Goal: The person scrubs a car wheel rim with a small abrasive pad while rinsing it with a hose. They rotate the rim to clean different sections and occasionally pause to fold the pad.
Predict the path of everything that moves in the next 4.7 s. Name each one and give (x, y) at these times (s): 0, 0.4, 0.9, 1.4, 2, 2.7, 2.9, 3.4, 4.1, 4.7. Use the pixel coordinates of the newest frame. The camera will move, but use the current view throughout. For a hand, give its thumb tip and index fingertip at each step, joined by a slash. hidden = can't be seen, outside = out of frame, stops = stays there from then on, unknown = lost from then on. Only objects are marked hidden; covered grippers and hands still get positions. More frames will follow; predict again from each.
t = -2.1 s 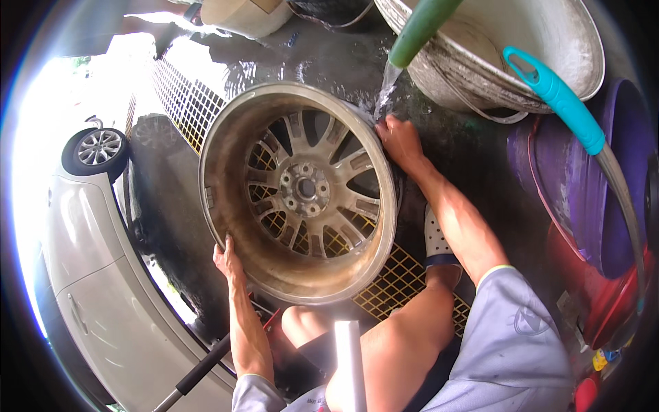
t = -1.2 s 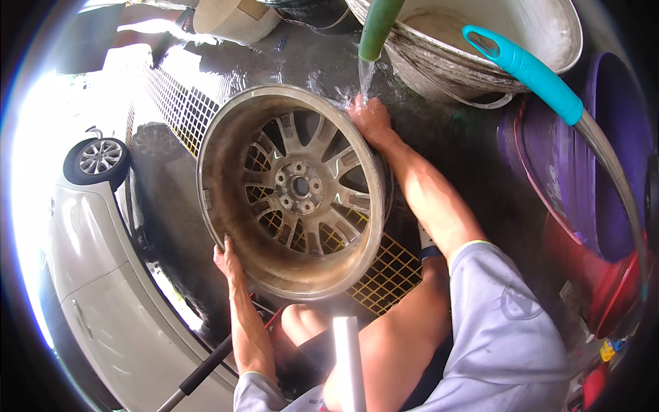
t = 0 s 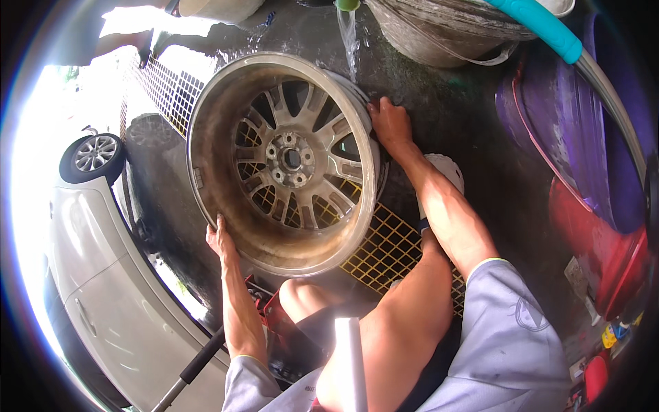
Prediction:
small red and dark abrasive pad: (372, 105) (368, 97) hidden hidden (375, 106) (358, 95) (361, 94) (369, 89) (360, 94) (362, 88)
right hand: (370, 108)/(383, 113) (369, 105)/(379, 109) (371, 118)/(385, 118) (373, 120)/(387, 121) (367, 107)/(378, 107) (354, 94)/(363, 93) (355, 83)/(363, 84) (361, 88)/(368, 87) (361, 94)/(366, 90) (356, 87)/(369, 86)

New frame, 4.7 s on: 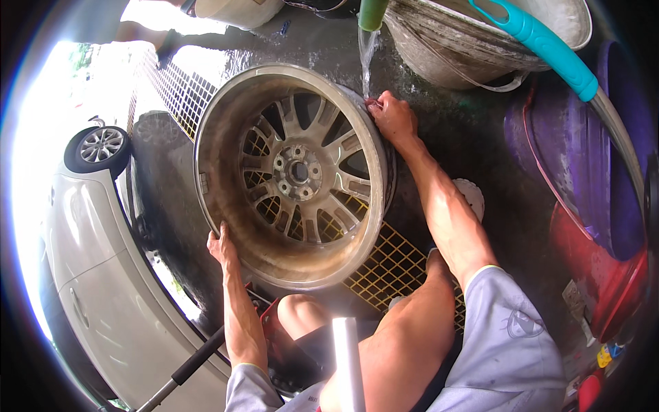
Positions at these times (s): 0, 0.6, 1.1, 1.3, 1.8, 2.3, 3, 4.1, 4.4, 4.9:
small red and dark abrasive pad: (374, 104) (370, 105) (367, 101) (363, 98) hidden hidden hidden hidden hidden (398, 168)
right hand: (369, 103)/(381, 102) (369, 105)/(380, 107) (364, 99)/(377, 100) (361, 98)/(372, 99) (365, 103)/(376, 107) (363, 99)/(372, 98) (363, 102)/(370, 100) (365, 99)/(371, 100) (380, 125)/(388, 129) (393, 154)/(401, 160)

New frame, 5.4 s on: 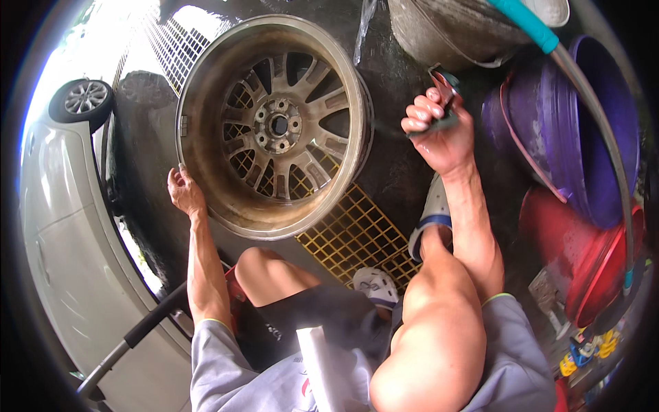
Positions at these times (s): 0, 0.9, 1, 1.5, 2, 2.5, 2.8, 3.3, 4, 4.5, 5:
small red and dark abrasive pad: (441, 98) (434, 137) (413, 144) (429, 143) (469, 151) (448, 147) (441, 145) (405, 141) (369, 100) stops
left hand: (183, 166)/(174, 169) (399, 137)/(399, 126) (398, 134)/(399, 123) (394, 100)/(394, 100) (453, 143)/(445, 132) (451, 147)/(446, 131) (438, 143)/(437, 130) (400, 138)/(394, 126) (313, 188)/(306, 181) (313, 193)/(310, 191) (312, 194)/(310, 191)
right hand: (453, 89)/(442, 98) (475, 118)/(467, 100) (464, 139)/(460, 108) (450, 145)/(448, 160) (493, 146)/(474, 152) (455, 151)/(448, 141) (447, 139)/(438, 118) (415, 126)/(404, 133) (365, 97)/(375, 99) stops

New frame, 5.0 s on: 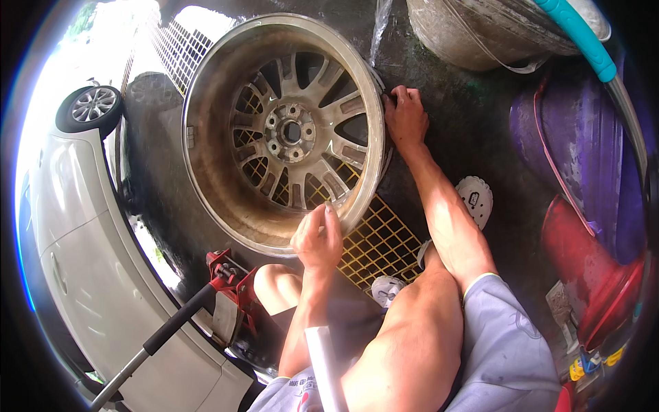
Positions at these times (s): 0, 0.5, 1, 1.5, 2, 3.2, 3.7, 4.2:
small red and dark abrasive pad: (391, 100) (391, 100) (383, 86) (380, 90) (379, 69) (384, 65) (380, 101) (385, 83)
left hand: (329, 209)/(327, 206) (328, 209)/(326, 206) (328, 210)/(327, 208) (330, 212)/(328, 211) (359, 224)/(345, 218) (356, 221)/(345, 218) stops
right hand: (385, 97)/(396, 94) (388, 99)/(399, 99) (381, 87)/(392, 85) (379, 87)/(389, 89) (380, 76)/(389, 75) (380, 74)/(387, 71) (386, 95)/(389, 92) (383, 92)/(392, 86)

